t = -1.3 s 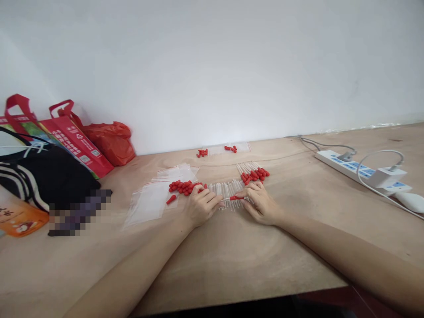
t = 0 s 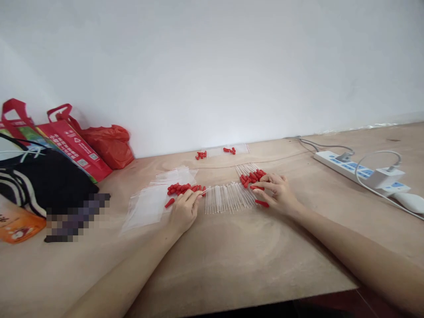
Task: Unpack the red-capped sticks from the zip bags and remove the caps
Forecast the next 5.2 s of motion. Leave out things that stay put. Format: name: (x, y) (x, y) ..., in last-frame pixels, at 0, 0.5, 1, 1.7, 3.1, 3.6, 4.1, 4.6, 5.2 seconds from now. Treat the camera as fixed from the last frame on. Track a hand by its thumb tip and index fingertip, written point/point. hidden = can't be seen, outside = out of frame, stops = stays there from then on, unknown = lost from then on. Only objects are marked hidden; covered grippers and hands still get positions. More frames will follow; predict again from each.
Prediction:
clear stick: hidden hidden hidden hidden (220, 202) (220, 208) (221, 209) (204, 187) (207, 195)
red cap: hidden hidden hidden hidden (231, 202) (230, 207) (231, 208) (262, 175) (261, 175)
left hand: (199, 198)/(203, 193) (206, 195)/(214, 187) (213, 200)/(215, 189) (220, 216)/(215, 192) (217, 203)/(220, 201) (215, 205)/(218, 208) (215, 205)/(217, 208) (199, 195)/(206, 185) (214, 203)/(213, 193)
right hand: (258, 191)/(253, 188) (258, 200)/(262, 203) (255, 183)/(249, 181) (259, 187)/(256, 180) (236, 204)/(232, 199) (233, 208)/(232, 208) (237, 209)/(237, 210) (261, 177)/(257, 175) (259, 177)/(256, 175)

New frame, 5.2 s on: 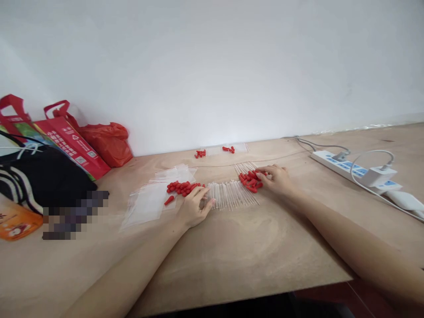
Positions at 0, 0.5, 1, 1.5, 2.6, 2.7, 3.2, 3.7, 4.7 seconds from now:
clear stick: hidden hidden (222, 198) (220, 204) (205, 188) (206, 191) hidden hidden hidden
red cap: hidden hidden (234, 196) (230, 204) (256, 179) (255, 181) hidden hidden hidden
left hand: (213, 200)/(213, 190) (207, 196)/(209, 191) (217, 202)/(219, 193) (217, 204)/(219, 207) (205, 192)/(210, 188) (210, 195)/(211, 190) (206, 192)/(208, 190) (206, 193)/(208, 193) (215, 199)/(217, 196)
right hand: (258, 175)/(254, 173) (251, 172)/(253, 176) (235, 199)/(234, 197) (231, 205)/(229, 204) (254, 181)/(254, 180) (252, 182)/(252, 182) (262, 170)/(264, 172) (267, 175)/(262, 168) (234, 201)/(228, 196)

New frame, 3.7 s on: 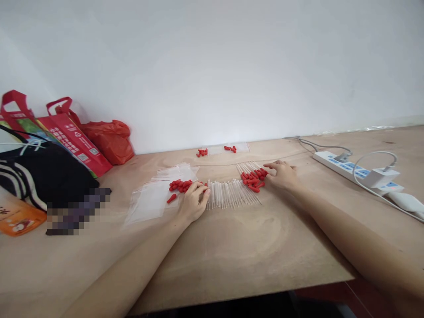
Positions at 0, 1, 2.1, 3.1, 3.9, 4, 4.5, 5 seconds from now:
clear stick: hidden (221, 196) (205, 183) (204, 184) hidden hidden hidden hidden
red cap: hidden (231, 196) (260, 176) hidden hidden hidden hidden hidden
clear stick: hidden hidden hidden hidden (225, 179) (220, 190) (221, 200) (221, 204)
red cap: hidden hidden hidden hidden (243, 181) (234, 191) (230, 200) (230, 204)
left hand: (209, 191)/(211, 192) (218, 198)/(220, 195) (201, 190)/(206, 181) (202, 189)/(206, 184) (206, 190)/(207, 178) (213, 195)/(216, 184) (219, 199)/(218, 201) (219, 201)/(217, 205)
right hand: (269, 174)/(264, 167) (237, 199)/(231, 195) (258, 177)/(254, 176) (267, 171)/(266, 171) (248, 184)/(244, 182) (240, 193)/(236, 191) (230, 201)/(228, 199) (234, 203)/(234, 205)

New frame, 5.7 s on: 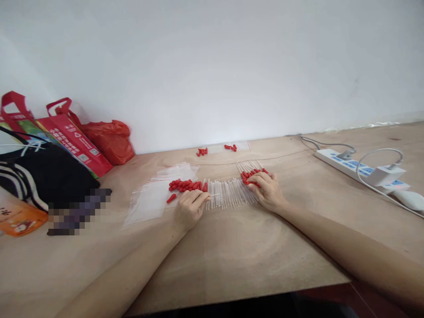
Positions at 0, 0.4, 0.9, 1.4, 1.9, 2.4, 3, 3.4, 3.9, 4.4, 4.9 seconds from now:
clear stick: (211, 195) (218, 183) hidden hidden hidden hidden hidden hidden hidden hidden hidden
clear stick: hidden hidden hidden hidden hidden hidden (233, 173) (218, 195) (220, 204) (203, 191) (208, 190)
red cap: hidden hidden hidden hidden hidden hidden (246, 179) (232, 194) (230, 203) (258, 176) hidden
left hand: (206, 198)/(208, 197) (214, 188)/(221, 181) (223, 201)/(222, 186) (199, 193)/(195, 196) (201, 193)/(196, 196) (200, 191)/(197, 192) (211, 194)/(207, 199) (213, 194)/(212, 185) (215, 201)/(216, 203) (198, 193)/(203, 190) (207, 194)/(211, 189)
right hand: (250, 185)/(247, 184) (273, 173)/(272, 174) (269, 173)/(268, 177) (256, 171)/(259, 173) (258, 169)/(261, 172) (257, 170)/(260, 172) (248, 180)/(250, 181) (235, 196)/(235, 194) (229, 205)/(229, 203) (257, 176)/(253, 176) (246, 174)/(249, 176)

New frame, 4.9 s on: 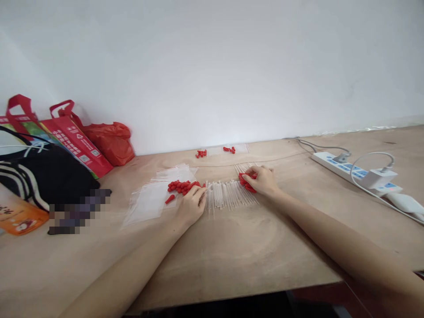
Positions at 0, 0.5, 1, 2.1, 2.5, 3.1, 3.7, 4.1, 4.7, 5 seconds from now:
clear stick: hidden hidden hidden (226, 198) (222, 200) (222, 203) (208, 180) hidden hidden hidden
red cap: hidden hidden hidden (240, 196) (232, 200) (231, 202) (235, 182) (232, 186) hidden hidden
left hand: (206, 194)/(210, 190) (218, 237)/(220, 194) (221, 211)/(224, 189) (221, 205)/(222, 188) (219, 200)/(220, 200) (219, 201)/(221, 204) (201, 189)/(206, 183) (179, 180)/(183, 173) (210, 189)/(213, 190) (220, 200)/(217, 192)
right hand: (244, 176)/(247, 178) (242, 171)/(245, 174) (241, 174)/(243, 172) (240, 197)/(238, 198) (231, 199)/(230, 198) (231, 203)/(232, 202) (238, 186)/(232, 181) (230, 187)/(232, 189) (252, 171)/(254, 173) (247, 175)/(249, 177)

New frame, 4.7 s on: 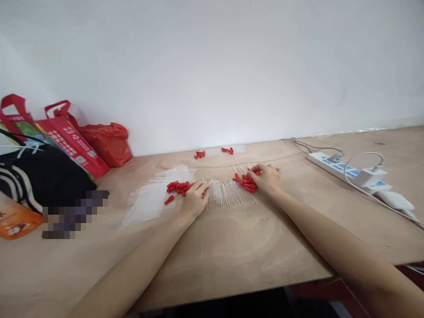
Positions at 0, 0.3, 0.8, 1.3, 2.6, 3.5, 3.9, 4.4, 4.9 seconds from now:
clear stick: hidden hidden (236, 169) (232, 158) (225, 200) (204, 183) (206, 187) hidden hidden
red cap: hidden hidden hidden hidden (233, 198) (261, 176) hidden hidden hidden
red-capped stick: hidden hidden hidden hidden hidden hidden hidden (254, 171) (247, 166)
left hand: (209, 189)/(212, 190) (220, 200)/(217, 192) (216, 208)/(213, 186) (216, 210)/(213, 184) (223, 201)/(224, 203) (200, 188)/(204, 181) (205, 188)/(207, 189) (216, 198)/(211, 186) (212, 194)/(209, 179)
right hand: (251, 171)/(252, 173) (246, 175)/(248, 177) (237, 173)/(241, 174) (236, 165)/(239, 169) (234, 199)/(235, 199) (261, 178)/(262, 177) (258, 176)/(257, 179) (253, 174)/(261, 178) (251, 170)/(254, 173)

